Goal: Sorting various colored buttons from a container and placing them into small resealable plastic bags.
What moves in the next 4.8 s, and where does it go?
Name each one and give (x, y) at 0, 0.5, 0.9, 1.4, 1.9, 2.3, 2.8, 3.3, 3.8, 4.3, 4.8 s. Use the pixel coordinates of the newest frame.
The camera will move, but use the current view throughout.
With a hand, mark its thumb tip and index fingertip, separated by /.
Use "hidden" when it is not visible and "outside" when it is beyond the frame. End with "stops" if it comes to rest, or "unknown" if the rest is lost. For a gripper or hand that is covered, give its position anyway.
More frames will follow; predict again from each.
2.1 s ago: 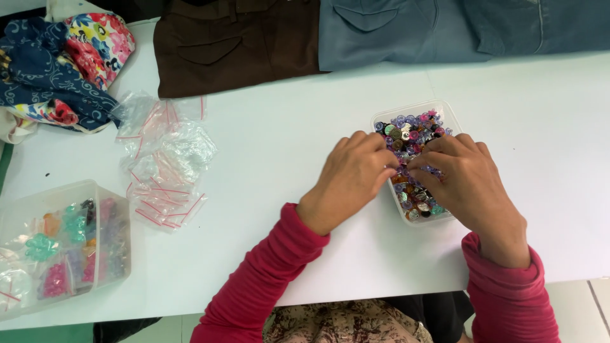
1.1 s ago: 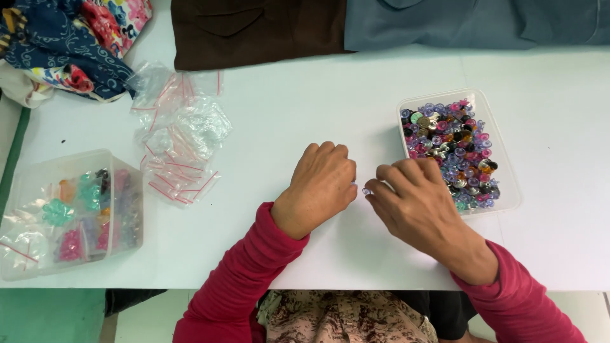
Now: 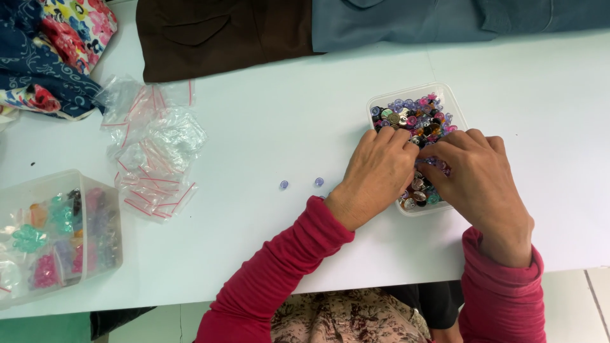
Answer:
translucent purple button: hidden (332, 197) (315, 190) stops
left hand: (408, 158)/(404, 161) (305, 194)/(305, 185) (341, 161)/(344, 153) (403, 152)/(408, 158) (404, 157)/(408, 166) (398, 163)/(390, 164) (300, 194)/(298, 187) (416, 156)/(417, 157) (413, 157)/(409, 155) (416, 157)/(410, 152) (337, 174)/(333, 168)
right hand: (430, 166)/(425, 162) (336, 197)/(339, 197) (390, 153)/(387, 152) (433, 160)/(428, 154) (434, 153)/(429, 143) (419, 149)/(417, 141) (319, 200)/(318, 192) (431, 152)/(432, 141) (431, 146)/(429, 137) (433, 144)/(428, 133) (365, 167)/(357, 158)

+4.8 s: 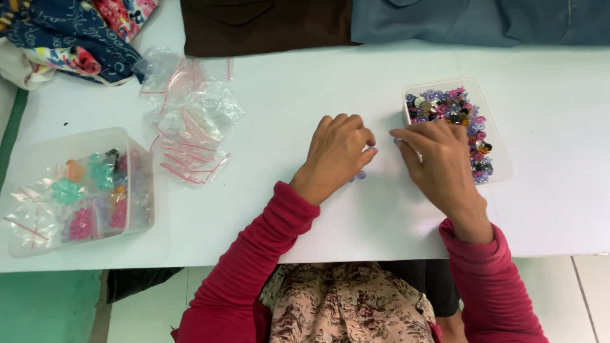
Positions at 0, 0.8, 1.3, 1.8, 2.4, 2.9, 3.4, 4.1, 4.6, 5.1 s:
small clear zip bag with red seal: hidden (215, 171) (226, 179) (224, 179) (268, 188) (316, 134) (312, 140) (314, 146) stops
left hand: (372, 150)/(368, 145) (211, 182)/(209, 178) (206, 190)/(201, 185) (219, 187)/(218, 178) (260, 191)/(259, 186) (312, 140)/(305, 139) (310, 147)/(304, 144) (314, 154)/(307, 152) stops
right hand: (401, 144)/(395, 135) (252, 170)/(243, 164) (253, 176)/(251, 173) (241, 176)/(235, 171) (275, 188)/(273, 183) (335, 138)/(331, 130) (322, 154)/(321, 140) (322, 153)/(318, 137) (328, 151)/(327, 139) (318, 162)/(322, 153)

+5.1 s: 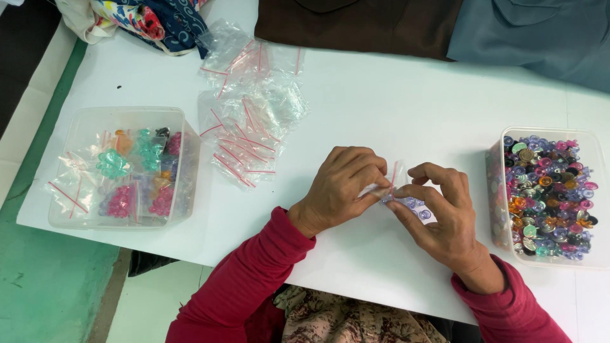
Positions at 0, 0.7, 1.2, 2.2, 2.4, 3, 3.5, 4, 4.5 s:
small clear zip bag with red seal: (393, 181) (362, 160) (378, 181) (367, 172) (371, 176) (377, 180) (381, 189) (375, 176) (381, 191)
left hand: (390, 190)/(383, 185) (371, 179)/(374, 138) (385, 203)/(392, 162) (384, 195)/(386, 147) (384, 199)/(390, 154) (394, 206)/(398, 156) (396, 209)/(401, 169) (390, 200)/(392, 151) (394, 212)/(402, 172)
right hand: (392, 200)/(401, 192) (386, 205)/(390, 192) (405, 190)/(402, 178) (384, 194)/(389, 196) (386, 194)/(390, 197) (428, 184)/(425, 169) (423, 191)/(417, 181) (428, 208)/(414, 201) (418, 206)/(411, 196)

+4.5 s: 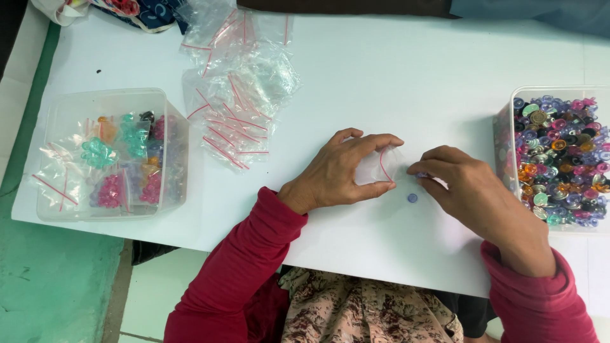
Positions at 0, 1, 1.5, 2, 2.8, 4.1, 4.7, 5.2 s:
small clear zip bag with red seal: (377, 167) (378, 165) (385, 173) (386, 162) (408, 138) (410, 149) (402, 135) (412, 142)
left hand: (392, 188)/(399, 146) (393, 190)/(401, 140) (397, 196)/(413, 144) (379, 159)/(412, 143) (391, 163)/(393, 137) (393, 161)/(384, 161) (392, 157)/(379, 160) (395, 164)/(384, 164)
right hand: (418, 181)/(410, 170) (415, 192)/(407, 189) (436, 168)/(433, 159) (385, 179)/(384, 169) (395, 154)/(397, 152) (408, 148)/(401, 155) (408, 147)/(401, 147) (399, 154)/(399, 155)

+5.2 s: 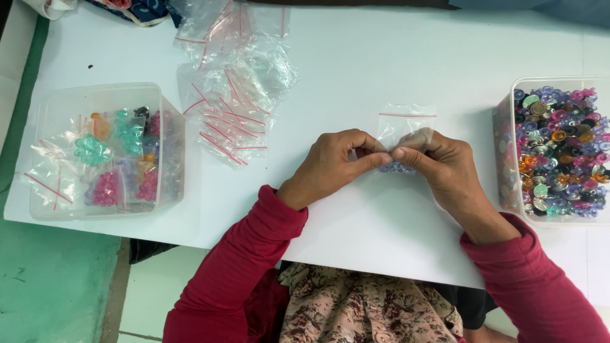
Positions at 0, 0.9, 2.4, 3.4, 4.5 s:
small clear zip bag with red seal: (404, 138) (391, 152) (383, 159) (195, 159) (108, 134)
left hand: (387, 160)/(377, 161) (382, 151)/(373, 155) (376, 149)/(375, 148) (108, 187)/(103, 183) (417, 155)/(432, 133)
right hand: (392, 150)/(392, 151) (384, 164)/(391, 161) (381, 170)/(384, 150) (200, 182)/(191, 163) (482, 170)/(478, 139)

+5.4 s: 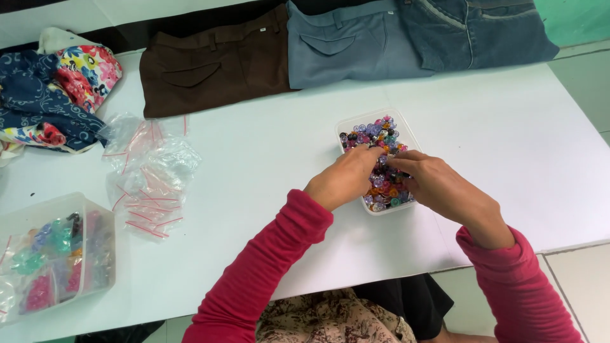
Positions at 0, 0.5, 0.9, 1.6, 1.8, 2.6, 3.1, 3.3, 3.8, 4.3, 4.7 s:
translucent pink button: hidden hidden hidden hidden hidden hidden hidden hidden (290, 190) (279, 194) (270, 198)
translucent pink button: hidden hidden hidden hidden hidden hidden hidden hidden (303, 194) (294, 198) (287, 202)
left hand: (362, 185)/(375, 153) (363, 166)/(370, 162) (363, 168)/(368, 163) (278, 207)/(277, 199) (292, 190)/(294, 181) (358, 162)/(359, 161) (358, 162)/(358, 163) (359, 165)/(359, 159) (284, 194)/(284, 188) (302, 179)/(306, 173) (363, 185)/(367, 185)
right hand: (407, 180)/(388, 163) (389, 180)/(381, 170) (384, 178)/(377, 165) (288, 206)/(281, 198) (307, 196)/(301, 186) (371, 179)/(367, 170) (379, 176)/(373, 164) (375, 175)/(365, 161) (302, 199)/(291, 193) (334, 185)/(327, 179) (384, 193)/(381, 191)

